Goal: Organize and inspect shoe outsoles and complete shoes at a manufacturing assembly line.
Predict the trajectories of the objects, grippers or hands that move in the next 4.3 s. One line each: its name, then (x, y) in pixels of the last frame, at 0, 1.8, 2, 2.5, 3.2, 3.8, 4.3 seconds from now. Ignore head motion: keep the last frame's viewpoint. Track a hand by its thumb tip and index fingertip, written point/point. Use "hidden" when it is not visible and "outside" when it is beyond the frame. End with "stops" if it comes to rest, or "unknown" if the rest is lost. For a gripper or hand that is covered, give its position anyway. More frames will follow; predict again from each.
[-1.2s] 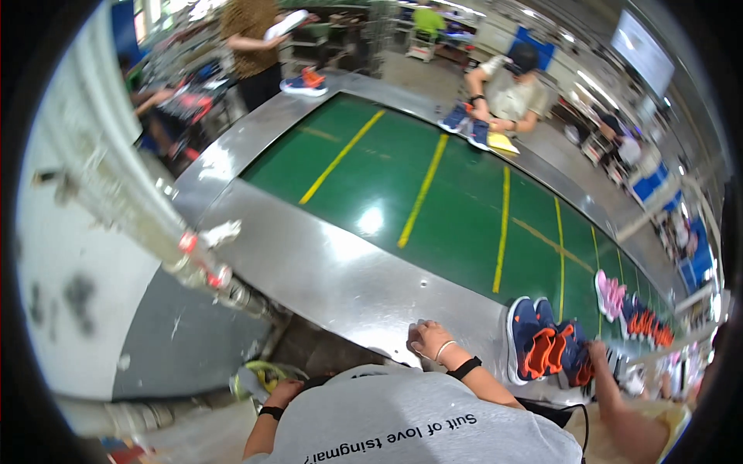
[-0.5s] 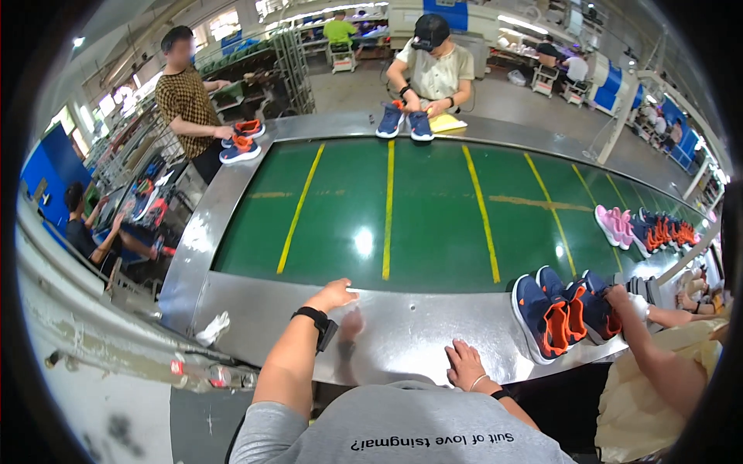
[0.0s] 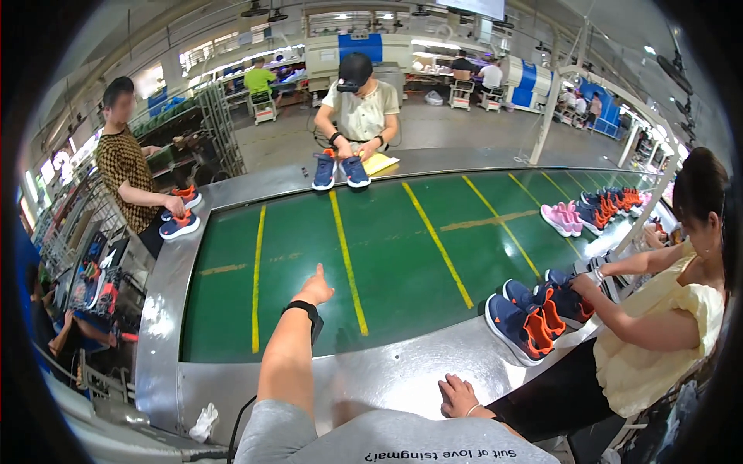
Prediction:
yellow sheet of white labels: (380, 164) (273, 329) (267, 333) (289, 336) (321, 292) (392, 345) (388, 362)
left hand: (332, 292)/(315, 263) (310, 310)/(293, 301) (284, 328)/(266, 321) (269, 330)/(248, 329) (319, 293)/(317, 278) (378, 353)/(375, 332) (357, 356)/(356, 342)
right hand: (444, 406)/(441, 383) (439, 412)/(438, 391) (440, 414)/(439, 392) (447, 409)/(448, 387) (439, 368)/(447, 351) (466, 332)/(458, 316) (448, 343)/(440, 328)

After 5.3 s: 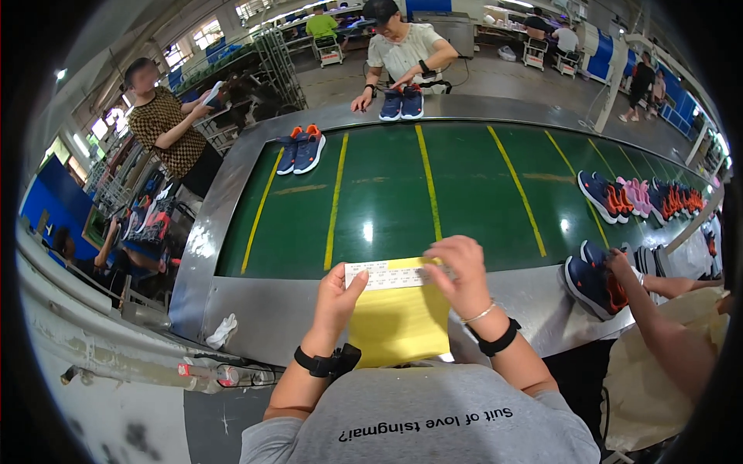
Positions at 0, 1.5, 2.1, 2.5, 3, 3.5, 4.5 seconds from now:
yellow sheet of white labels: (397, 311) (401, 325) (382, 322) (379, 306) (380, 303) (417, 320) (393, 323)
left hand: (365, 273)/(369, 271) (380, 289)/(379, 287) (376, 292)/(376, 290) (378, 280)/(383, 278) (372, 275)/(375, 270) (412, 294)/(415, 278) (383, 291)/(385, 275)
right hand: (434, 263)/(439, 245) (404, 287)/(407, 284) (416, 280)/(418, 278) (418, 280)/(420, 279) (399, 281)/(401, 282) (454, 311)/(456, 309) (434, 306)/(437, 304)

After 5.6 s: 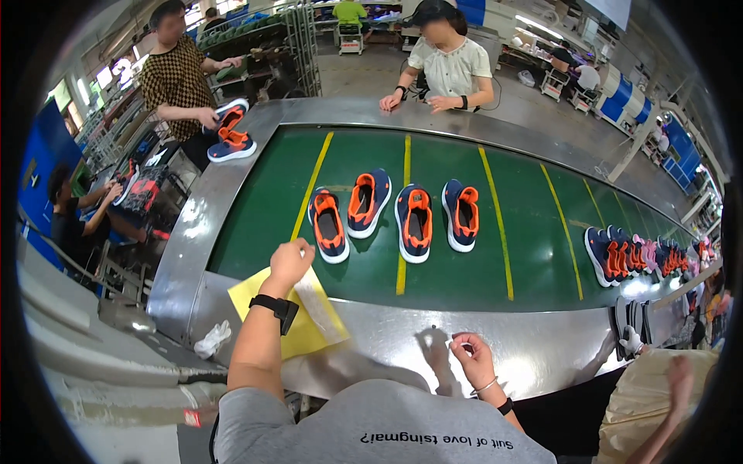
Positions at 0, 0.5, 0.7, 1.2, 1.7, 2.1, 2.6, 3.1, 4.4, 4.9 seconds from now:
yellow sheet of white labels: (296, 313) (315, 306) (324, 330) (356, 359) (337, 335) (315, 351) (311, 346) (308, 343) (282, 335) (272, 344)
navy and orange sneaker: (329, 225) (337, 233) (359, 271) (413, 318) (394, 319) (377, 330) (369, 329) (363, 328) (339, 214) (348, 221)
left hand: (313, 250)/(310, 251) (338, 262)/(334, 249) (367, 296)/(361, 284) (402, 329)/(405, 319) (385, 331)/(391, 328) (376, 358)/(381, 356) (371, 357)/(375, 355) (365, 357)/(369, 355) (314, 314)/(313, 300) (343, 339)/(342, 328)
right hand: (453, 346)/(454, 345) (441, 344)/(442, 342) (445, 347)/(445, 344) (460, 351)/(458, 351) (421, 348)/(423, 347) (408, 350)/(408, 347) (397, 350)/(400, 349) (400, 344)/(405, 340) (347, 258)/(345, 242) (350, 380)/(342, 353)

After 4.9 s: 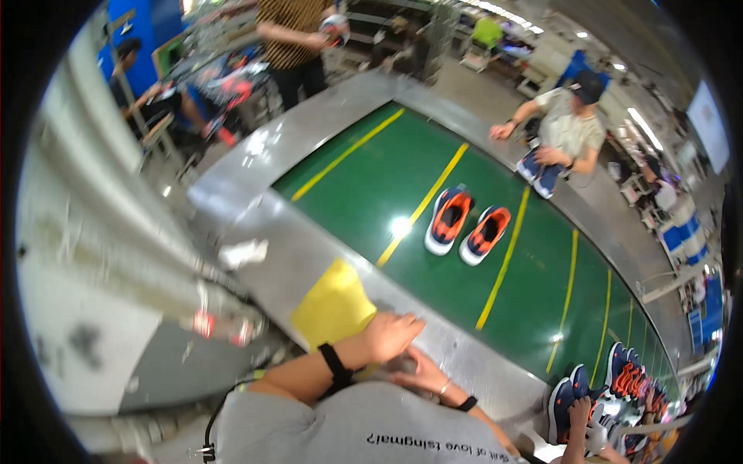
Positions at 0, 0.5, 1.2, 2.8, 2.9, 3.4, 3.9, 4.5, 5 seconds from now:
yellow sheet of white labels: (334, 307) outside outside hidden hidden hidden hidden (100, 438) outside
blue metal stool with wooden seat: hidden (100, 398) (100, 398) (100, 398) (100, 398) (100, 398) (98, 397) outside hidden
left hand: (413, 338)/(419, 327) (352, 459)/(344, 455) outside unknown
right hand: (392, 378)/(394, 348) (357, 455)/(351, 453) unknown

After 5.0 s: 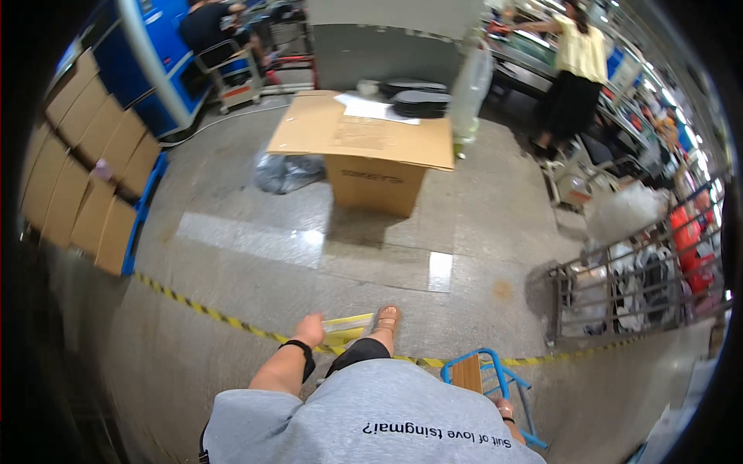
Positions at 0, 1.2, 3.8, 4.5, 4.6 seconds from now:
yellow sheet of white labels: (346, 328) (504, 154) (478, 31) (469, 48) (471, 50)
blue metal stool with wooden seat: (482, 385) (551, 223) (513, 74) hidden hidden
left hand: (319, 328)/(321, 324) (489, 142)/(487, 142) (485, 43)/(482, 43) (479, 54)/(474, 54) (480, 55)/(474, 53)
right hand: (492, 392)/(492, 394) (573, 246)/(568, 252) (522, 71)/(520, 66) stops

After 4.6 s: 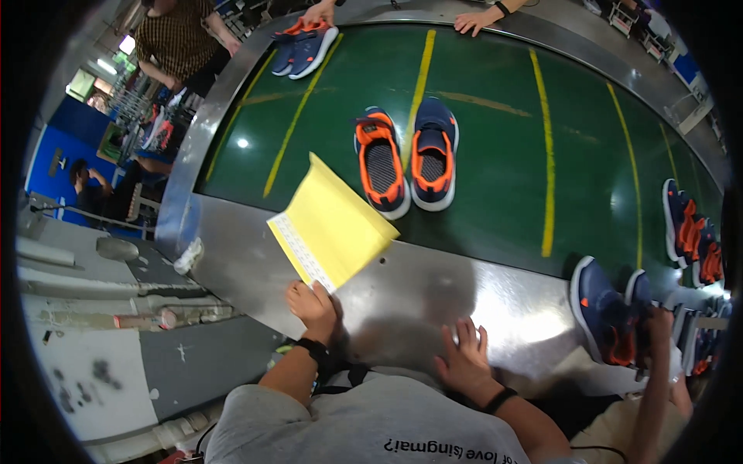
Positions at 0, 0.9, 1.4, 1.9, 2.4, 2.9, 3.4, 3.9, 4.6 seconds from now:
yellow sheet of white labels: (330, 226) (214, 275) (259, 282) (307, 321) (340, 324) (330, 294) (330, 298) (308, 275) (308, 275)
navy and orange sneaker: (381, 162) (381, 162) (381, 162) (381, 162) (381, 162) (381, 162) (401, 156) (368, 168) (374, 166)
left hand: (318, 285)/(304, 283) (252, 229)/(256, 222) (298, 222)/(304, 207) (330, 255)/(335, 240) (348, 262)/(356, 246) (349, 241)/(359, 232) (354, 243)/(361, 239) (357, 209)/(364, 208) (356, 222)/(362, 221)
right hand: (439, 361)/(447, 329) (275, 264)/(257, 237) (304, 221)/(304, 206) (338, 259)/(334, 254) (360, 256)/(361, 253) (354, 247)/(351, 239) (403, 202)/(408, 200) (389, 226)/(393, 221) (404, 193)/(415, 185)

